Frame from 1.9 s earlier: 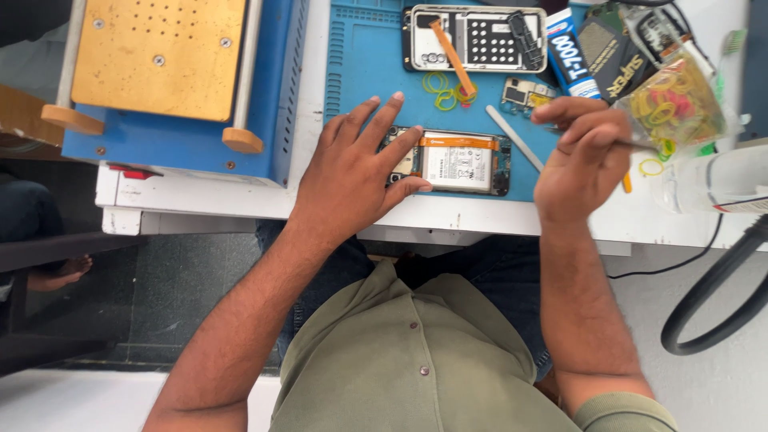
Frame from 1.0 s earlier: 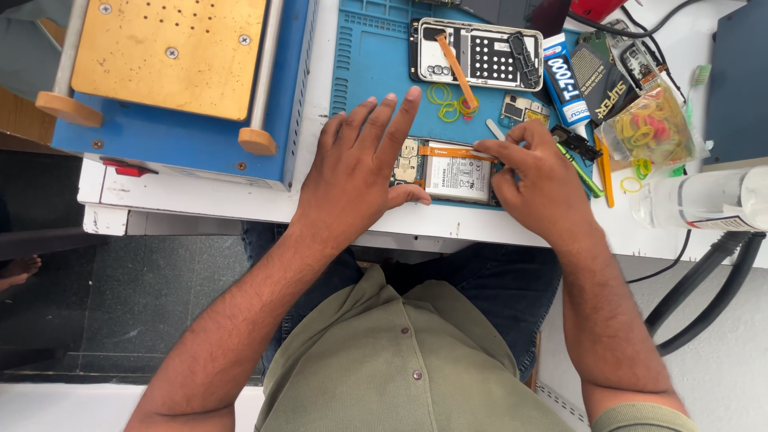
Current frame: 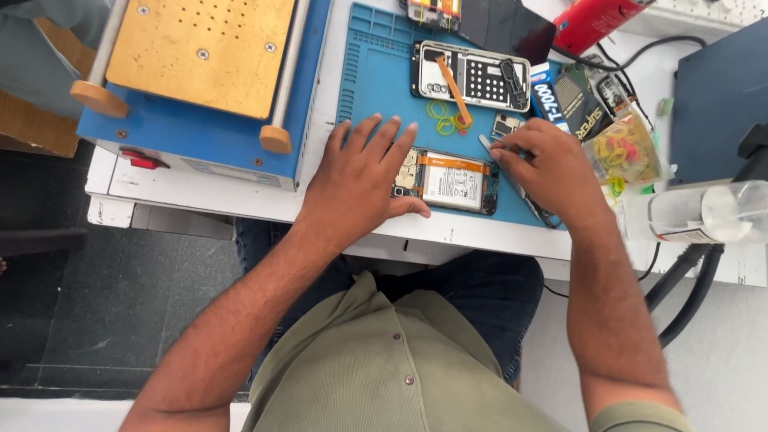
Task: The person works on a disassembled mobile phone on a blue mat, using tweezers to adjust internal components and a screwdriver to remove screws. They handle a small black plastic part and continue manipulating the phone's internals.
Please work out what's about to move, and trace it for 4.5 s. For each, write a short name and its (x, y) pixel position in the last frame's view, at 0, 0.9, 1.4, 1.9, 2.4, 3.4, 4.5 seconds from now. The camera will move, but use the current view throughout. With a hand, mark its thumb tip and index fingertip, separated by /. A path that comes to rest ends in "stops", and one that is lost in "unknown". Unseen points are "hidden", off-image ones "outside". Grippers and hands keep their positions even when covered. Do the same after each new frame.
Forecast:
metal tweezers: (522, 190) (487, 145) (446, 137) (497, 157) (522, 190) (504, 189) (510, 202)
left hand: (427, 218)/(408, 125) (420, 220)/(395, 140) (424, 219)/(401, 140) (428, 215)/(404, 131) (419, 230)/(406, 191) (414, 235)/(401, 186) (412, 228)/(399, 187)
right hand: (494, 155)/(497, 145) (470, 156)/(477, 151) (431, 145)/(435, 138) (482, 159)/(482, 143) (519, 190)/(522, 179) (504, 196)/(505, 182) (500, 198)/(501, 185)

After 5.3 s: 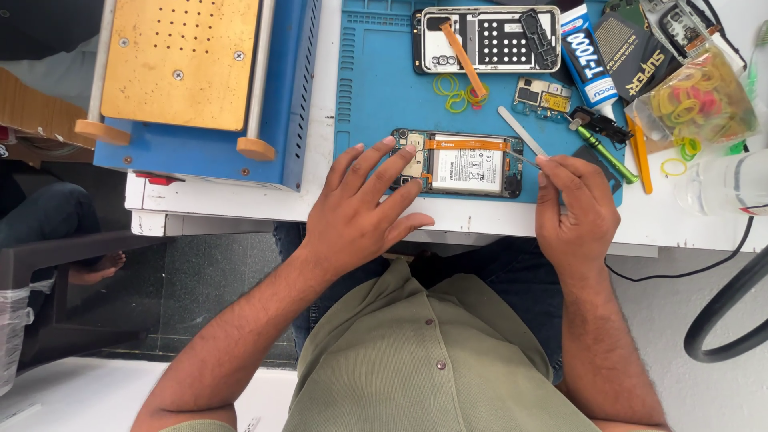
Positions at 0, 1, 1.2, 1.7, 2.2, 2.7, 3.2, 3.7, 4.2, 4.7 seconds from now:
metal tweezers: (540, 169) (541, 169) (540, 168) (542, 165) (548, 158) (549, 155) (567, 168) stops
left hand: (431, 222)/(412, 186) (432, 224)/(411, 193) (432, 220)/(412, 185) (430, 211)/(413, 177) (430, 201)/(424, 143) (430, 197)/(414, 131) (428, 191)/(420, 151) (437, 187)/(429, 151) stops
right hand: (541, 172)/(542, 160) (543, 172)/(542, 160) (543, 172)/(542, 159) (544, 170)/(544, 156) (553, 166)/(548, 152) (555, 162)/(552, 150) (480, 157)/(473, 136) (467, 152)/(451, 138) stops

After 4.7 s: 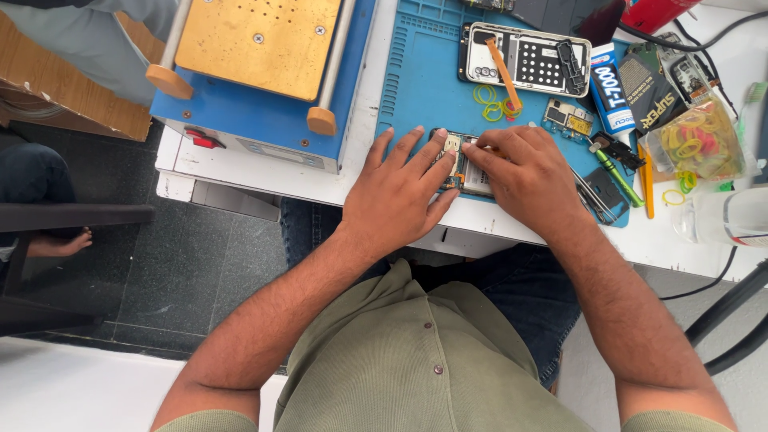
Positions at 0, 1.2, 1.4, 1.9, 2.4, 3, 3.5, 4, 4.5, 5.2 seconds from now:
left hand: (450, 193)/(447, 154) (449, 192)/(446, 152) (444, 189)/(442, 150) (440, 193)/(435, 150) (447, 193)/(425, 132) (391, 167)/(401, 147) (387, 171)/(399, 153) (388, 172)/(397, 150) (387, 172)/(395, 152) (413, 164)/(405, 119)
right hand: (487, 162)/(466, 147) (474, 171)/(460, 155) (492, 162)/(464, 147) (546, 177)/(547, 156) (531, 184)/(544, 156) (538, 187)/(547, 161) (533, 194)/(539, 170) (534, 192)/(537, 171) (531, 195)/(534, 175) (503, 201)/(527, 154)

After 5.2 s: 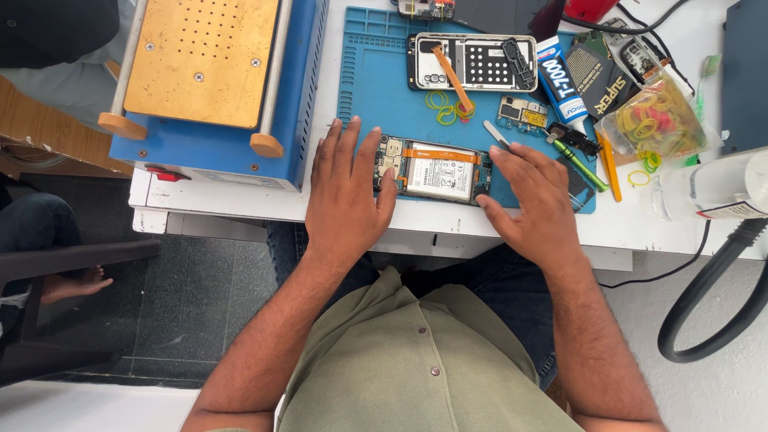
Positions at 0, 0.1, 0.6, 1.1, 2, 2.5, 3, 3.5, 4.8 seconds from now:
orange flex cable: (454, 79) (454, 79) (454, 79) (454, 79) (454, 79) (454, 79) (458, 78) (485, 148) (439, 175)
left hand: (387, 173)/(372, 131) (389, 174)/(375, 132) (409, 189)/(397, 155) (425, 202)/(405, 152) (425, 203)/(401, 145) (431, 199)/(401, 136) (445, 214)/(407, 127) (438, 209)/(402, 127) (426, 243)/(426, 184)
right hand: (480, 198)/(495, 151) (475, 205)/(493, 149) (474, 211)/(493, 152) (475, 211)/(492, 153) (484, 203)/(499, 155) (522, 159)/(521, 142) (482, 111)/(483, 94) (501, 147)/(500, 138) (493, 189)/(481, 168)

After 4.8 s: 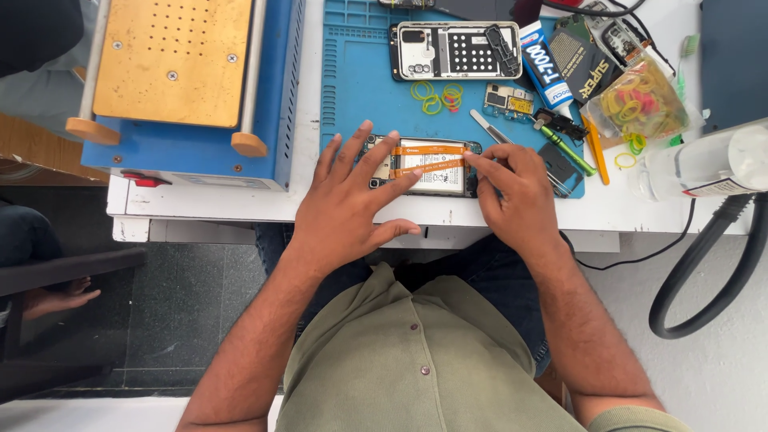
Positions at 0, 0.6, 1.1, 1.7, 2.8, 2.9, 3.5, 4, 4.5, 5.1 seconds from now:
left hand: (419, 236)/(415, 177) (420, 236)/(416, 171) (420, 231)/(415, 171) (421, 232)/(413, 171) (420, 225)/(401, 151) (418, 223)/(398, 149) (417, 212)/(388, 173) stops
right hand: (483, 178)/(470, 158) (489, 184)/(471, 163) (485, 189)/(467, 169) (493, 187)/(474, 167) (485, 185)/(470, 172) (487, 186)/(470, 171) (489, 187)/(473, 175) stops

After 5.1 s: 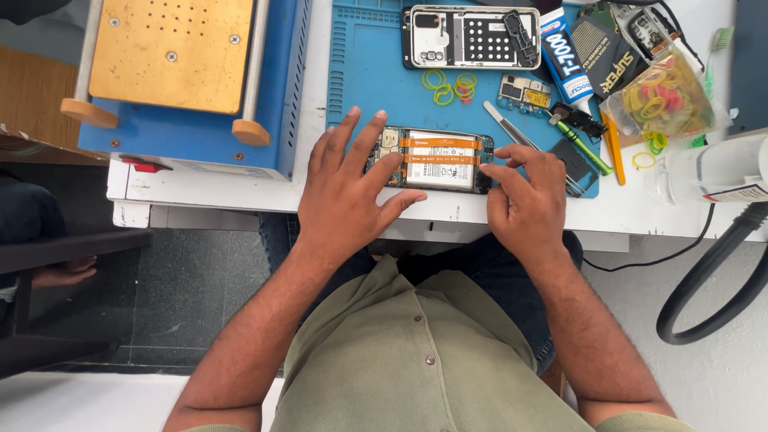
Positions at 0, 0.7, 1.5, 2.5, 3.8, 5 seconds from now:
small black plastic cover piece: (580, 120) (580, 120) (580, 120) (579, 114) (579, 115) (501, 197)
left hand: (421, 201)/(393, 162) (419, 200)/(394, 160) (367, 163)/(371, 152) (379, 168)/(375, 165) (542, 171)/(530, 115) (474, 203)/(488, 141)
right hand: (503, 186)/(486, 170) (502, 187)/(487, 172) (645, 119)/(654, 111) (603, 125)/(605, 123) (586, 130)/(595, 118) (520, 203)/(529, 202)

